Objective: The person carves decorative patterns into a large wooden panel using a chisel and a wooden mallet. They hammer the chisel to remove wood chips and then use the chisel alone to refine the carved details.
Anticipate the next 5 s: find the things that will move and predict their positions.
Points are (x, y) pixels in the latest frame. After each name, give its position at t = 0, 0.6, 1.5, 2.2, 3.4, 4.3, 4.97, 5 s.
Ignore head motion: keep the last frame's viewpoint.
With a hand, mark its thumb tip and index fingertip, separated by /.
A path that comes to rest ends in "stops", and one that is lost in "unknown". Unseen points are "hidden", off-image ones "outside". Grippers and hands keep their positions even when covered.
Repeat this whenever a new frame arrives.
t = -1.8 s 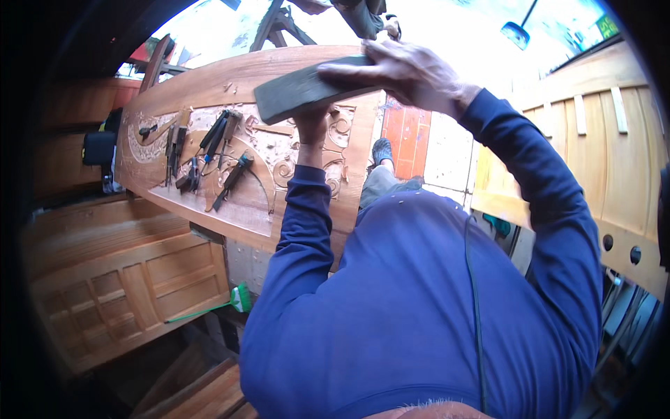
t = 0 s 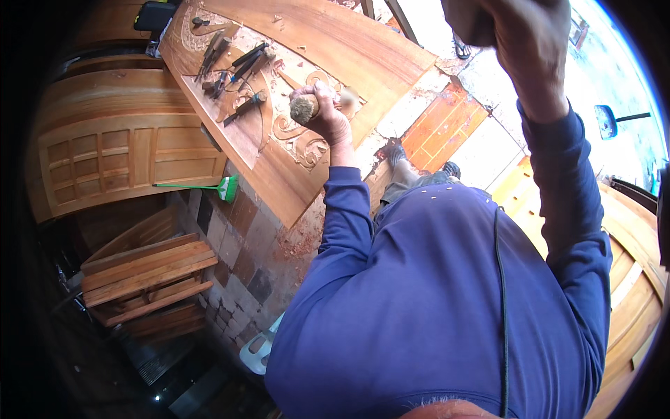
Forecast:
dark wooden block mallet: hidden (324, 77) (305, 84) (404, 20) (339, 23) (344, 22) (279, 50) (278, 50)
wide chisel with pale wooden handle: (312, 106) (315, 108) (312, 109) (308, 113) (301, 111) (303, 111) (297, 93) (295, 90)
left hand: (319, 86)/(314, 92) (328, 85)/(308, 85) (327, 87)/(311, 84) (311, 90)/(309, 99) (300, 89)/(300, 97) (305, 89)/(304, 98) (302, 69)/(306, 82) (301, 69)/(305, 83)

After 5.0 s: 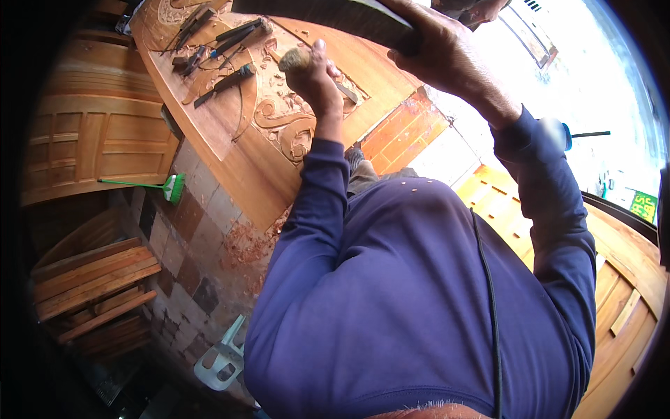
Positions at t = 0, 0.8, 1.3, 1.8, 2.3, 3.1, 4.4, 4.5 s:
dark wooden block mallet: (330, 14) (375, 15) (331, 51) (390, 25) (328, 42) (423, 54) (413, 50) (410, 50)
wide chisel with pale wooden handle: (307, 68) (306, 88) (303, 104) (307, 70) (339, 87) (288, 130) (288, 126) (282, 120)
left hand: (321, 47)/(319, 63) (322, 66)/(315, 73) (318, 83)/(306, 84) (322, 48)/(319, 57) (345, 61)/(338, 67) (301, 137)/(273, 106) (301, 135)/(270, 103) (296, 127)/(268, 99)
right hand: (399, 44)/outside (372, 19)/outside (396, 56)/(347, 31) (412, 58)/(401, 2) (391, 40)/(353, 6) (403, 76)/(420, 64) (399, 67)/(411, 57) (396, 66)/(408, 53)

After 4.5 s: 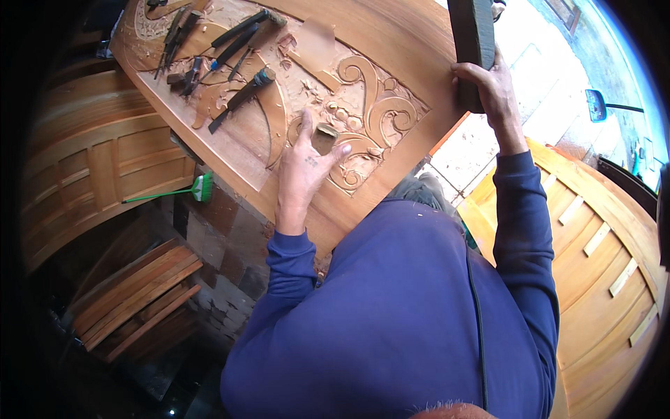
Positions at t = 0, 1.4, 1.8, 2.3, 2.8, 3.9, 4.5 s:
dark wooden block mallet: (472, 44) (527, 121) (524, 143) (530, 141) (630, 147) (551, 97) (593, 81)
wide chisel with pale wooden handle: (323, 139) (312, 66) (309, 29) (314, 26) (329, 28) (311, 20) (319, 13)
left hand: (343, 147)/(299, 113) (309, 8)/(283, 2) (345, 4)/(320, 0) (351, 11)/(326, 7) (363, 28)/(344, 22) (332, 7)/(314, 9) (347, 5)/(335, 13)
right hand: (459, 67)/(467, 46) (476, 151)/(485, 148) (475, 168)/(483, 166) (476, 167)/(487, 162) (587, 110)/(626, 107) (512, 133)/(563, 103) unknown

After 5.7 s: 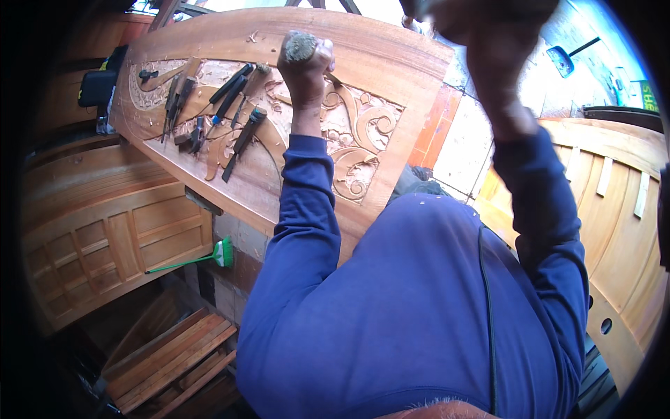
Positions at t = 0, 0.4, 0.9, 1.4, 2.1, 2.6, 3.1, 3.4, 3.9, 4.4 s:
dark wooden block mallet: (461, 10) (402, 25) (504, 22) (355, 28) (521, 25) (425, 48) (487, 59) (502, 45) (376, 14) (476, 31)
wide chisel with pale wooden handle: (304, 51) (291, 54) (295, 53) (312, 56) (317, 61) (321, 61) (308, 85) (305, 83) (308, 63) (301, 80)
left hand: (325, 47)/(316, 50) (310, 36)/(301, 41) (321, 41)/(313, 44) (341, 50)/(329, 48) (341, 46)/(325, 49) (344, 42)/(322, 47) (317, 61)/(308, 72) (321, 61)/(311, 70) (328, 49)/(318, 59) (322, 60)/(308, 65)
right hand: (472, 5)/outside (423, 60)/(416, 5) (464, 37)/outside (423, 55)/(390, 6) (463, 38)/(489, 1) (437, 76)/(429, 14) (468, 75)/(494, 16) (469, 15)/outside (433, 57)/outside unknown

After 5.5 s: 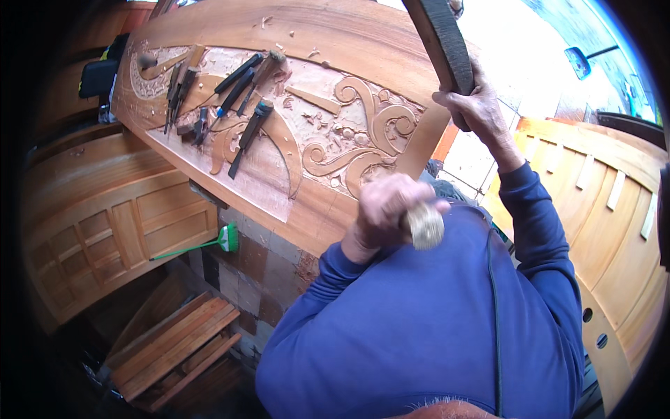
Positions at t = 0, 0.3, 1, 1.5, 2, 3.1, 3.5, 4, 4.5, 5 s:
dark wooden block mallet: (442, 47) (438, 37) (441, 37) (439, 49) (441, 53) (495, 49) (500, 50) (508, 51) hidden hidden
wide chisel with pale wooden handle: (418, 220) (329, 155) (241, 106) (244, 116) stops
black chisel with teal-banded handle: (250, 134) (250, 134) (250, 134) (248, 121) (301, 81) (320, 46) (321, 86) (314, 54) (324, 99) (321, 103)
left hand: (445, 208)/(428, 188) (356, 154)/(319, 136) (260, 95)/(237, 85) (258, 117)/(243, 113) (288, 54)/(307, 80) (336, 23)/(336, 46) (332, 53)/(333, 73) (326, 29)/(327, 53) (334, 71)/(334, 89) (338, 71)/(331, 89)
right hand: (439, 95)/(449, 51) (427, 85)/(439, 52) (435, 78)/(442, 61) (432, 77)/(438, 56) (429, 80)/(437, 51) (487, 48)/outside unknown

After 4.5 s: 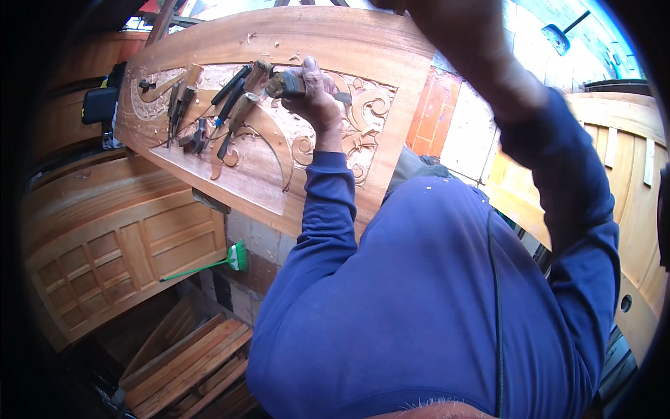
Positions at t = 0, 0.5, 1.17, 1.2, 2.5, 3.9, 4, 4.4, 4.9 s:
dark wooden block mallet: hidden hidden (529, 92) (528, 96) (508, 74) (511, 60) (518, 74) (525, 77) (498, 43)
black chisel with teal-banded handle: (299, 88) (297, 92) (436, 110) (436, 107) (416, 80) (426, 98) (430, 88) (413, 65) (399, 66)
left hand: (305, 64)/(308, 80) (308, 63)/(305, 80) (469, 129)/(449, 106) (470, 125)/(449, 102) (452, 92)/(428, 71) (458, 96)/(436, 82) (468, 89)/(446, 74) (453, 63)/(433, 48) (433, 69)/(404, 48)

